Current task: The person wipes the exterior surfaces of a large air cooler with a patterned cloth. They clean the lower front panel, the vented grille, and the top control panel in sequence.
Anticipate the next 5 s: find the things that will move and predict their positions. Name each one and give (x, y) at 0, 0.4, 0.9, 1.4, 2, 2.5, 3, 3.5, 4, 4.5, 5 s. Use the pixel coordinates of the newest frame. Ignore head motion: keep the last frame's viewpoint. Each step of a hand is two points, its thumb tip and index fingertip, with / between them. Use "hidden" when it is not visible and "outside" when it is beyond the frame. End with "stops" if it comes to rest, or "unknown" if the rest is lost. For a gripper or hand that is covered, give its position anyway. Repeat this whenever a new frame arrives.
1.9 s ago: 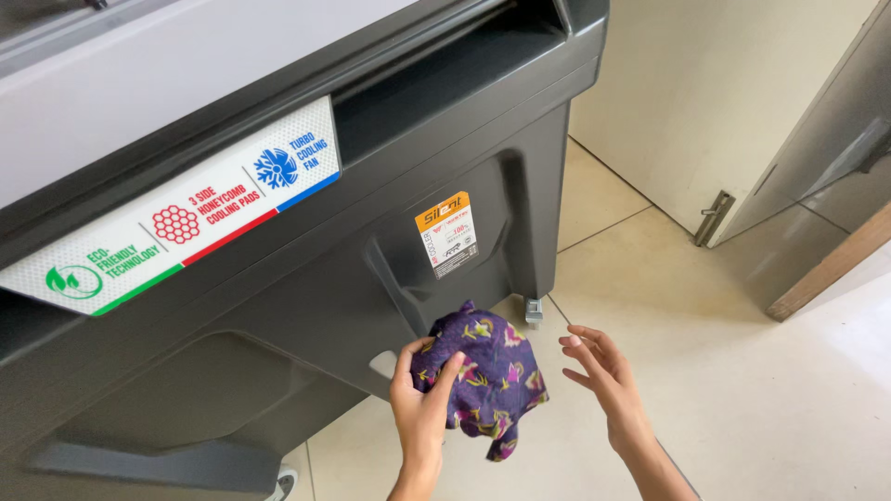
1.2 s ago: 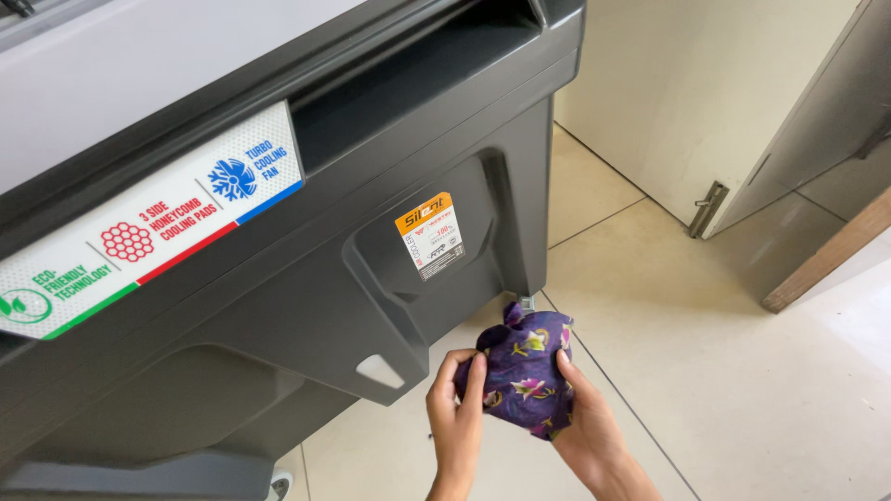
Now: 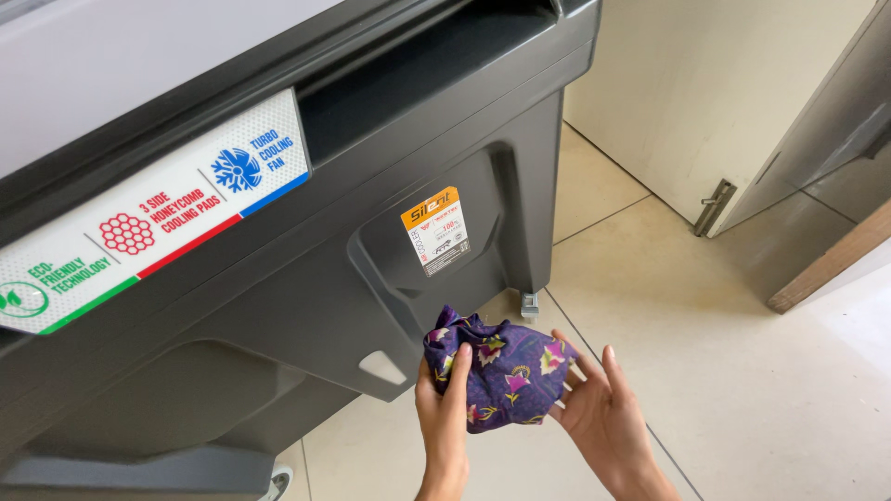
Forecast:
purple floral cloth: (497, 370) (538, 373) (584, 346) (522, 142) (561, 269) (581, 127) (554, 230) (541, 237) (541, 193) (502, 182) (545, 210)
left hand: (461, 347)/(460, 336) (545, 368)/(548, 350) (462, 221)/(446, 150) (432, 119)/(387, 77) (428, 119)/(384, 84) (431, 118)/(384, 85) (430, 119)/(387, 86) (429, 123)/(386, 89) (432, 126)/(390, 92) stops
right hand: (604, 350)/(551, 339) (563, 383)/(568, 340) (600, 340)/(618, 306) (466, 162)/(562, 103) (571, 248)/(552, 256) (588, 117)/(581, 107) (567, 211)/(580, 205) (513, 243)/(567, 211) (497, 210)/(575, 177) (388, 234)/(418, 172) (502, 233)/(559, 187)

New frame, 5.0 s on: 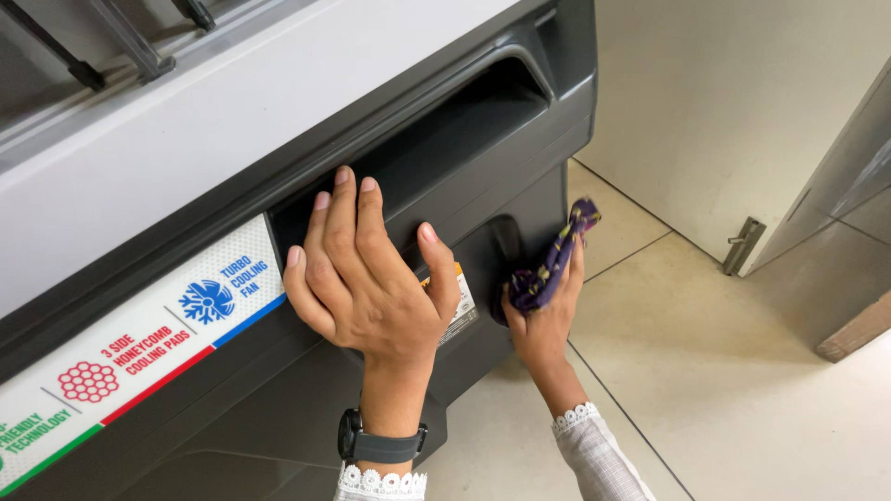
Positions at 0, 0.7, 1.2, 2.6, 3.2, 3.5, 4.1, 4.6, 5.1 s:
purple floral cloth: (550, 264) (534, 241) (390, 383) (468, 281) (450, 313) (360, 364) (433, 296) (468, 308) (482, 280)
left hand: (415, 217)/(366, 183) (411, 226)/(358, 184) (375, 280)/(352, 211) (398, 263)/(328, 215) (276, 406)/(267, 348) outside outside outside outside
right hand: (507, 289)/(562, 241) (482, 267)/(545, 217) (329, 449)/(293, 419) (442, 290)/(468, 256) (460, 345)/(399, 347) (374, 365)/(318, 402) (434, 309)/(407, 310) (468, 327)/(461, 290) (486, 281)/(502, 252)

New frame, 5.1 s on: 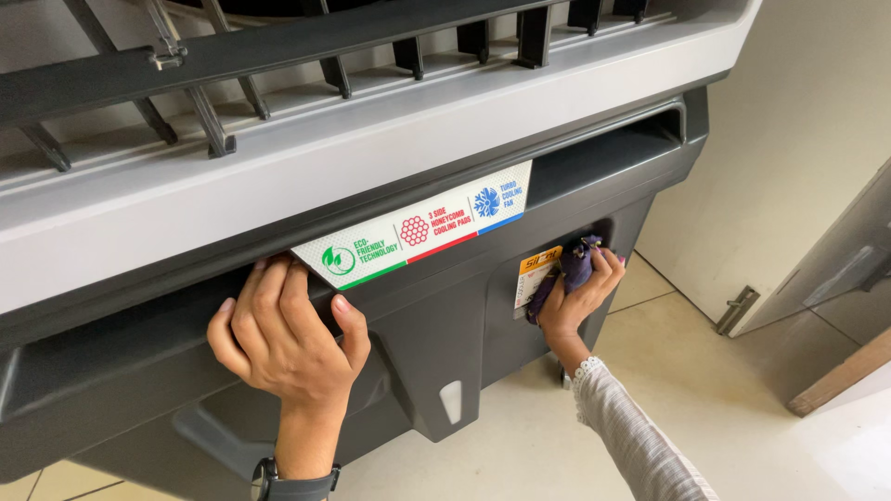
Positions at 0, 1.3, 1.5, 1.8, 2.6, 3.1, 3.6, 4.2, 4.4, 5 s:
purple floral cloth: (568, 271) (511, 286) (495, 334) (482, 393) (475, 376) (498, 320) (526, 279) (576, 321) (581, 344) (567, 282)
right hand: (567, 274)/(592, 252) (502, 289)/(520, 265) (486, 344)/(502, 314) (495, 352)/(499, 344) (506, 323)/(472, 337) (508, 276)/(510, 262) (531, 289)/(509, 266) (584, 329)/(560, 303) (588, 355)/(559, 334) (585, 257)/(591, 240)

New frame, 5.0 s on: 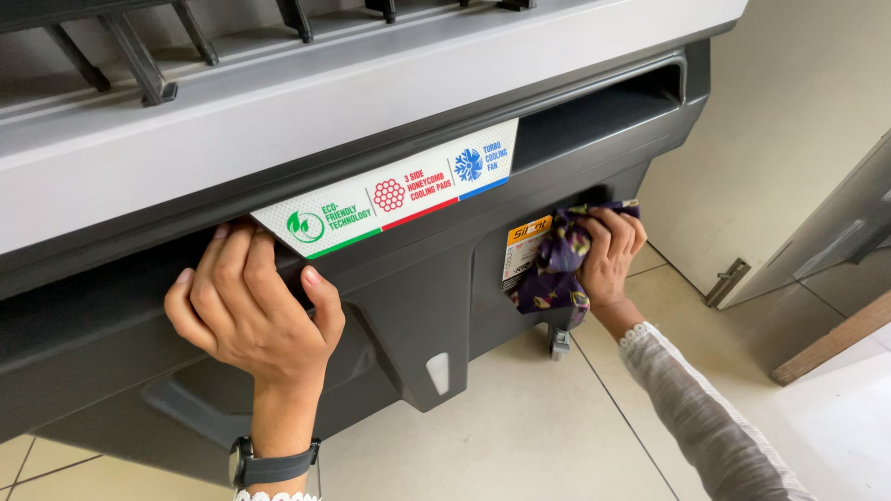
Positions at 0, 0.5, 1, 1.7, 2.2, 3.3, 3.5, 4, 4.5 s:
purple floral cloth: (560, 262) (486, 305) (540, 297) (478, 302) (486, 355) (506, 344) (480, 375) (529, 336) (494, 344)
right hand: (578, 235)/(585, 218) (493, 283)/(496, 273) (559, 275)/(577, 260) (488, 265)/(507, 248) (491, 333)/(486, 314) (516, 336)/(546, 319) (496, 346)/(484, 356) (555, 312)/(552, 319) (478, 321)/(475, 326)

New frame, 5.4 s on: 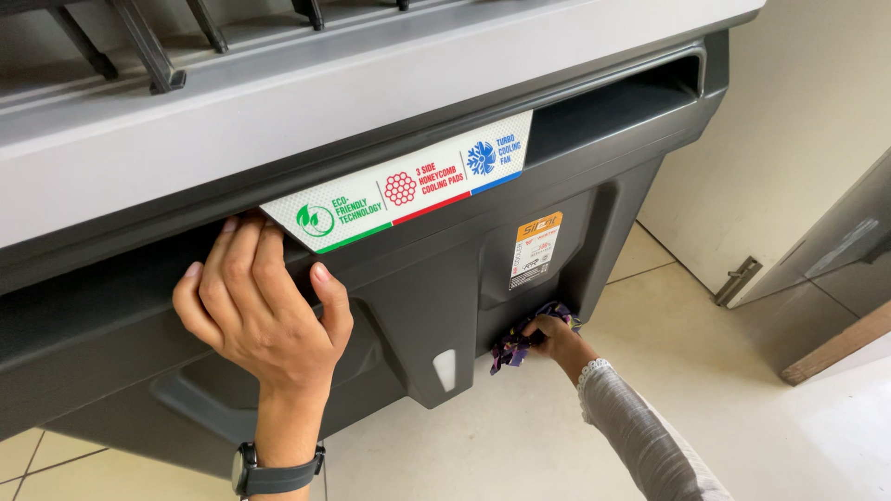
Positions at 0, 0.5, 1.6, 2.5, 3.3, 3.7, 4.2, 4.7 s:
purple floral cloth: (523, 337) (540, 307) (520, 298) (650, 172) (435, 284) (662, 77) (288, 265) (577, 89)
left hand: (310, 262)/(276, 226) (311, 259)/(272, 225) (311, 257)/(275, 223) (314, 251)/(276, 214) (262, 249)/(277, 253) (264, 240)/(257, 297) outside (216, 251)/(210, 262)
right hand: (521, 331)/(519, 320) (537, 293)/(540, 288) (510, 338)/(497, 315) (629, 179)/(645, 168) (440, 302)/(439, 274) (636, 56)/(721, 12) (174, 416)/(146, 374) (609, 106)/(605, 64)

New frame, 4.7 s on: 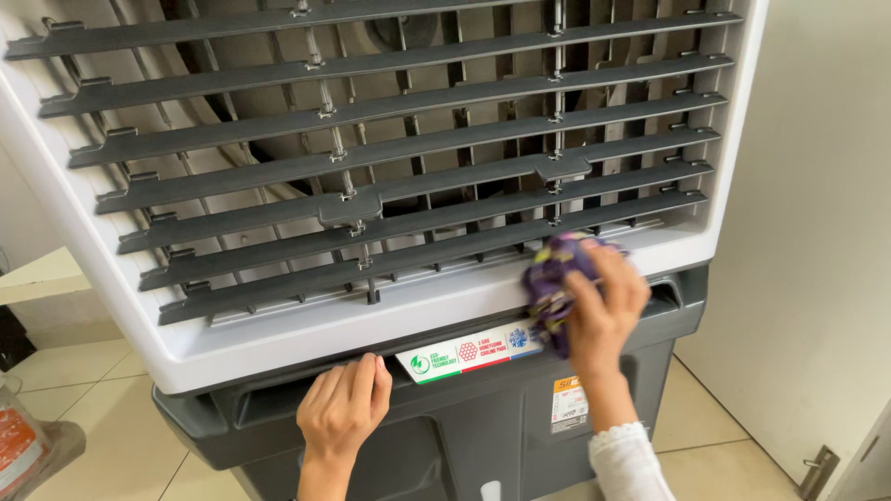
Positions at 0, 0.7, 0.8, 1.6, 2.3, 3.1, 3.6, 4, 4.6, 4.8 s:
purple floral cloth: (560, 285) (657, 306) (617, 309) (591, 322) (602, 323) (662, 307) (577, 315) (604, 319) (712, 295) (706, 312)
large grey and white air cooler: (404, 253) (404, 253) (381, 246) (383, 274) (415, 279) (421, 282) (419, 275) (407, 241) stops
left hand: (373, 353)/(368, 358) (369, 356)/(366, 359) (368, 358)/(364, 360) (278, 398)/(280, 391) (284, 395)/(286, 390) (398, 368)/(397, 370) (392, 369)/(389, 365) (389, 369)/(379, 367) (396, 362)/(387, 364) (399, 365)/(390, 364)
right hand: (582, 294)/(571, 276) (593, 315)/(616, 308) (566, 325)/(582, 314) (556, 331)/(559, 335) (562, 333)/(564, 342) (640, 307)/(646, 303) (607, 299)/(601, 302) (597, 330)/(612, 318) (723, 239)/(708, 243) (724, 284)/(717, 274)

